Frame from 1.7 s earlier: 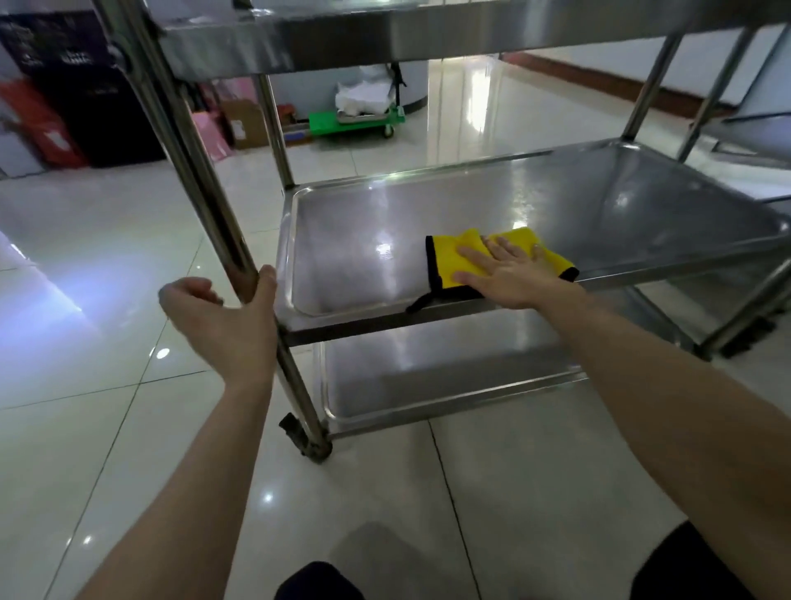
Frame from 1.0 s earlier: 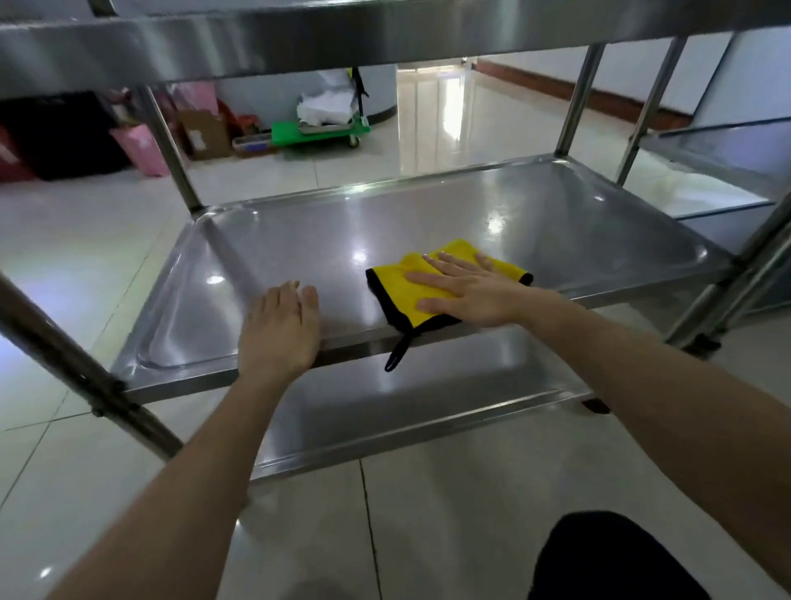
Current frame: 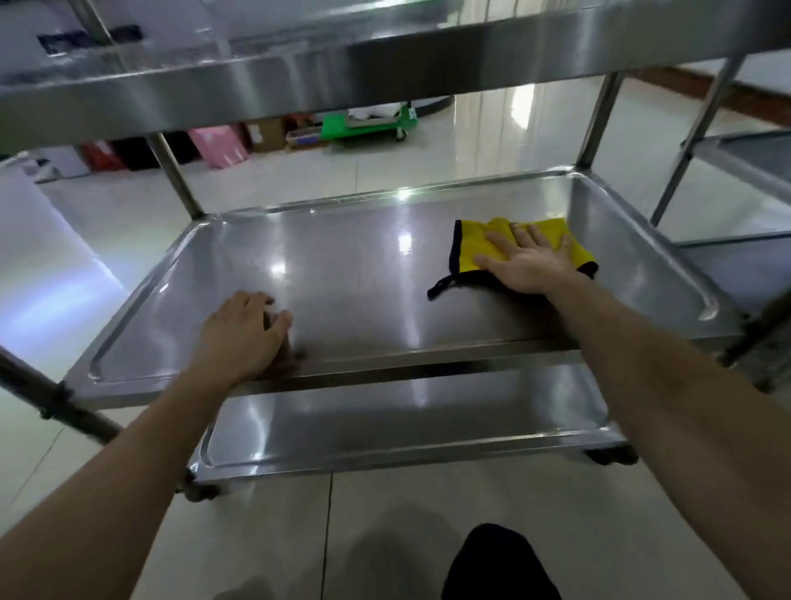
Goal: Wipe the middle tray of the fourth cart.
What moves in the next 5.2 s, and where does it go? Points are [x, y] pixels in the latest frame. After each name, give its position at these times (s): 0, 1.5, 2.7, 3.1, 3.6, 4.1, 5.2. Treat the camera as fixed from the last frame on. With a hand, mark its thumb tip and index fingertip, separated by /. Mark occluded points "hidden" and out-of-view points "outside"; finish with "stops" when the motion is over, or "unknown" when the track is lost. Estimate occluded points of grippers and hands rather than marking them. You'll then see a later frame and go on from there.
yellow cloth with black trim: [519, 254] [474, 246] [473, 247] [448, 301] [391, 265] [304, 270] [242, 256]
left hand: [284, 309]/[273, 314] [402, 296]/[391, 281] [403, 287]/[394, 278] [366, 286]/[374, 268] [224, 321]/[231, 318] [222, 316]/[221, 314] [45, 301]/[37, 324]
right hand: [475, 256]/[491, 230] [439, 254]/[447, 229] [441, 259]/[442, 234] [407, 318]/[409, 282] [346, 275]/[364, 245] [271, 284]/[279, 258] [203, 265]/[220, 243]

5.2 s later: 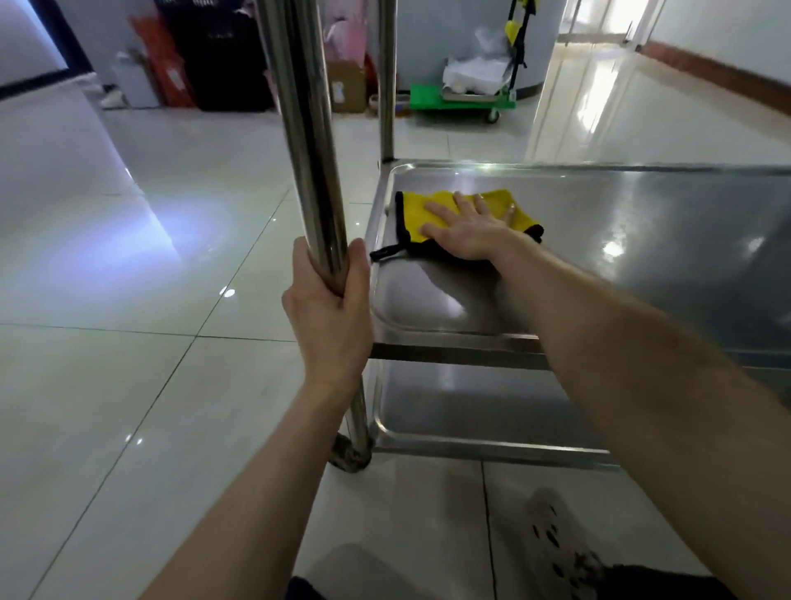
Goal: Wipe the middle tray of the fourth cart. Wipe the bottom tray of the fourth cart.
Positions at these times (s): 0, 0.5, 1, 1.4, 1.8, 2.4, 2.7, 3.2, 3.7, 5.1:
yellow cloth with black trim: [462, 223] [439, 272] [463, 322] [474, 409] [456, 433] [472, 450] [482, 404] [476, 404] [452, 388] [425, 352]
left hand: [356, 242]/[338, 271] [353, 232]/[336, 256] [366, 236]/[343, 253] [367, 255]/[332, 244] [431, 493]/[432, 455] [426, 421]/[412, 399] [440, 383]/[449, 375] [389, 408]/[351, 400] [373, 374]/[369, 398] [373, 380]/[370, 401]
right hand: [423, 226]/[429, 203] [383, 288]/[387, 253] [450, 360]/[422, 300] [477, 404]/[475, 374] [471, 441]/[465, 397] [518, 434]/[515, 425] [526, 395]/[532, 389] [437, 412]/[446, 381] [413, 399]/[420, 366] [387, 360]/[402, 332]

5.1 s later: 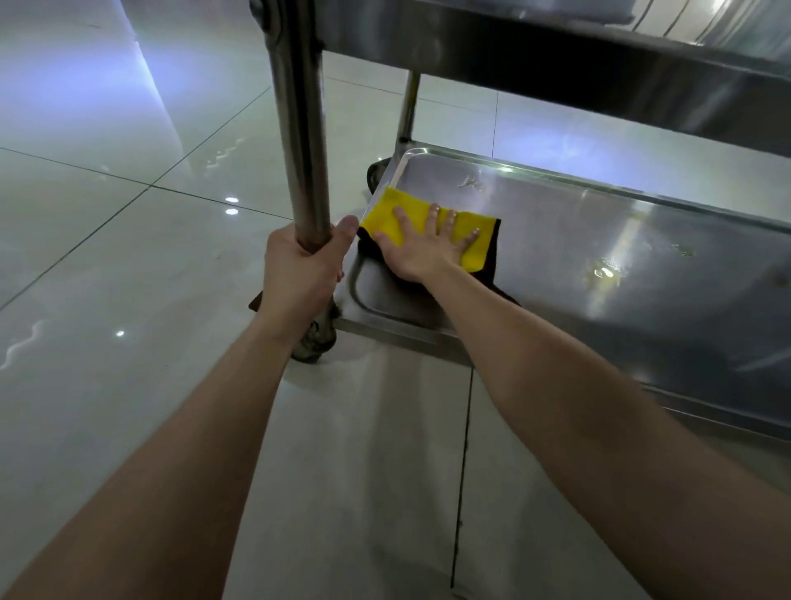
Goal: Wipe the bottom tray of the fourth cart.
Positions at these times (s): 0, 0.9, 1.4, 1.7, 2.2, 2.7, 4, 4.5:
yellow cloth with black trim: [429, 236] [527, 321] [574, 265] [458, 235] [430, 295] [591, 304] [568, 343] [702, 369]
left hand: [349, 219]/[339, 253] [341, 222]/[333, 255] [339, 212]/[326, 255] [338, 217]/[332, 259] [342, 219]/[331, 253] [341, 218]/[333, 256] [445, 323]/[439, 299] [555, 333]/[533, 306]
right hand: [377, 232]/[404, 207] [477, 325]/[494, 286] [523, 257]/[544, 235] [407, 231]/[433, 207] [384, 309]/[394, 269] [542, 302]/[557, 269] [524, 350]/[526, 307] [661, 378]/[655, 333]

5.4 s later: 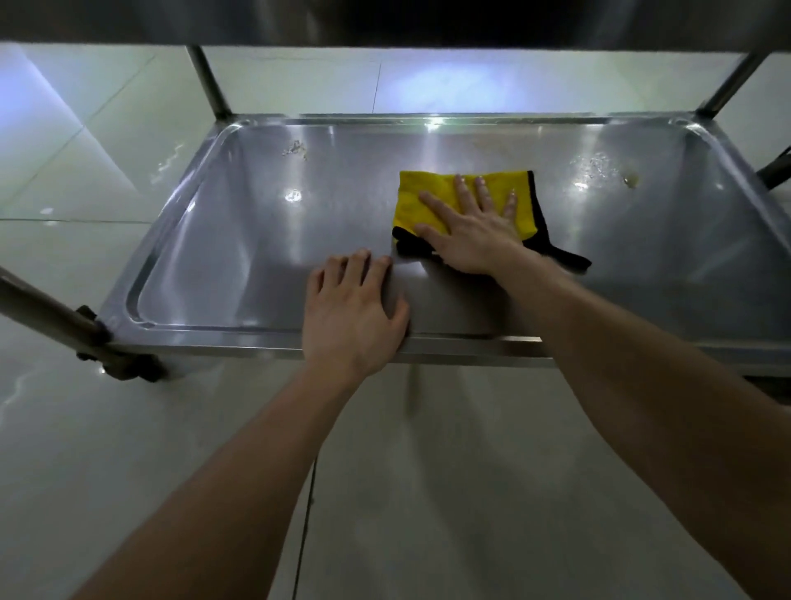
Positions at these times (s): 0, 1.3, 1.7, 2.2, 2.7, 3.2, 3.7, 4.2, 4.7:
yellow cloth with black trim: [467, 213] [701, 300] [742, 260] [601, 232] [741, 253] [620, 289] [746, 258] [604, 221] [752, 300]
left hand: [400, 293]/[381, 263] [505, 287]/[469, 251] [528, 289]/[500, 257] [527, 292]/[498, 259] [530, 289]/[501, 258] [530, 291]/[499, 262] [534, 291]/[502, 258] [528, 292]/[499, 263] [527, 289]/[502, 259]
right hand: [417, 225]/[426, 191] [648, 315]/[651, 267] [691, 259]/[691, 223] [557, 246]/[553, 206] [695, 257]/[689, 219] [571, 312]/[569, 262] [698, 266]/[695, 225] [556, 234]/[560, 197] [714, 321]/[695, 269]

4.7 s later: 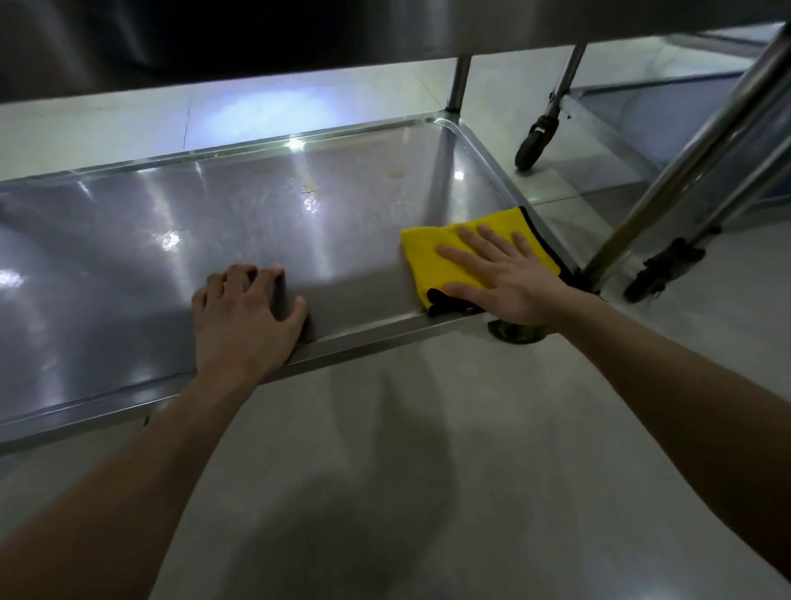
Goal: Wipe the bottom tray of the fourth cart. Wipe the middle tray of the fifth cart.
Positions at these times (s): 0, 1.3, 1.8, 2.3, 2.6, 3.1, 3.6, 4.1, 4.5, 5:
yellow cloth with black trim: [477, 259] [210, 334] [45, 368] outside outside outside outside hidden hidden hidden
left hand: [300, 296]/[277, 273] [44, 401]/[76, 364] outside outside outside outside outside unknown
right hand: [449, 284]/[442, 242] [174, 385]/[164, 332] outside outside outside outside outside unknown

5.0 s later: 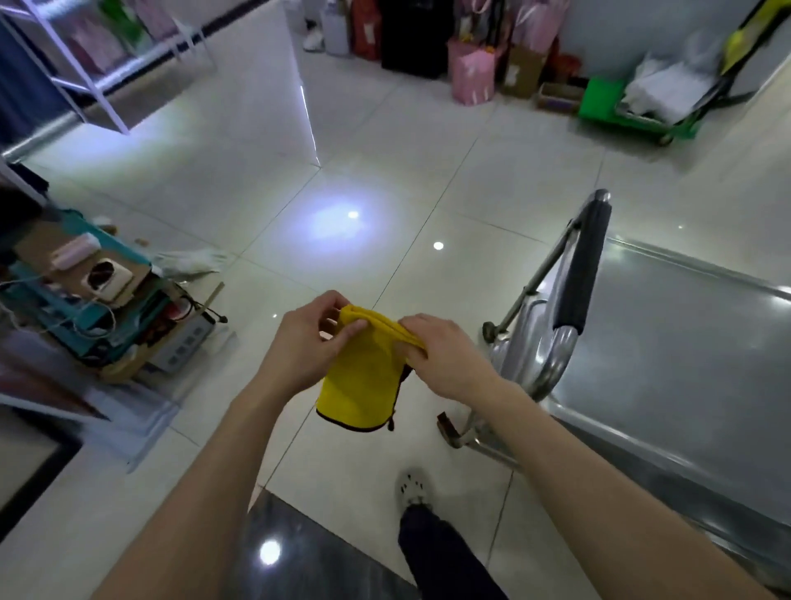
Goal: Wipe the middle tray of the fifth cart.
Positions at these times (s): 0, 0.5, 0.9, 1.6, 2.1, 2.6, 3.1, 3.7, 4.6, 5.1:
yellow cloth with black trim: [365, 367] [444, 207] [506, 141] [632, 149] [740, 156] outside outside outside [692, 413] [677, 418]
left hand: [366, 319]/[352, 319] [386, 173]/[387, 167] [456, 110]/[460, 109] [618, 96]/[627, 100] [746, 134]/[754, 143] outside outside outside [720, 417]/[725, 423] [780, 443]/[770, 439]
right hand: [403, 341]/[403, 344] [448, 195]/[452, 205] [523, 131]/[524, 142] [650, 144]/[643, 156] [755, 154]/[760, 165] outside outside [769, 305]/[780, 318] [676, 405]/[664, 410] [702, 418]/[693, 440]

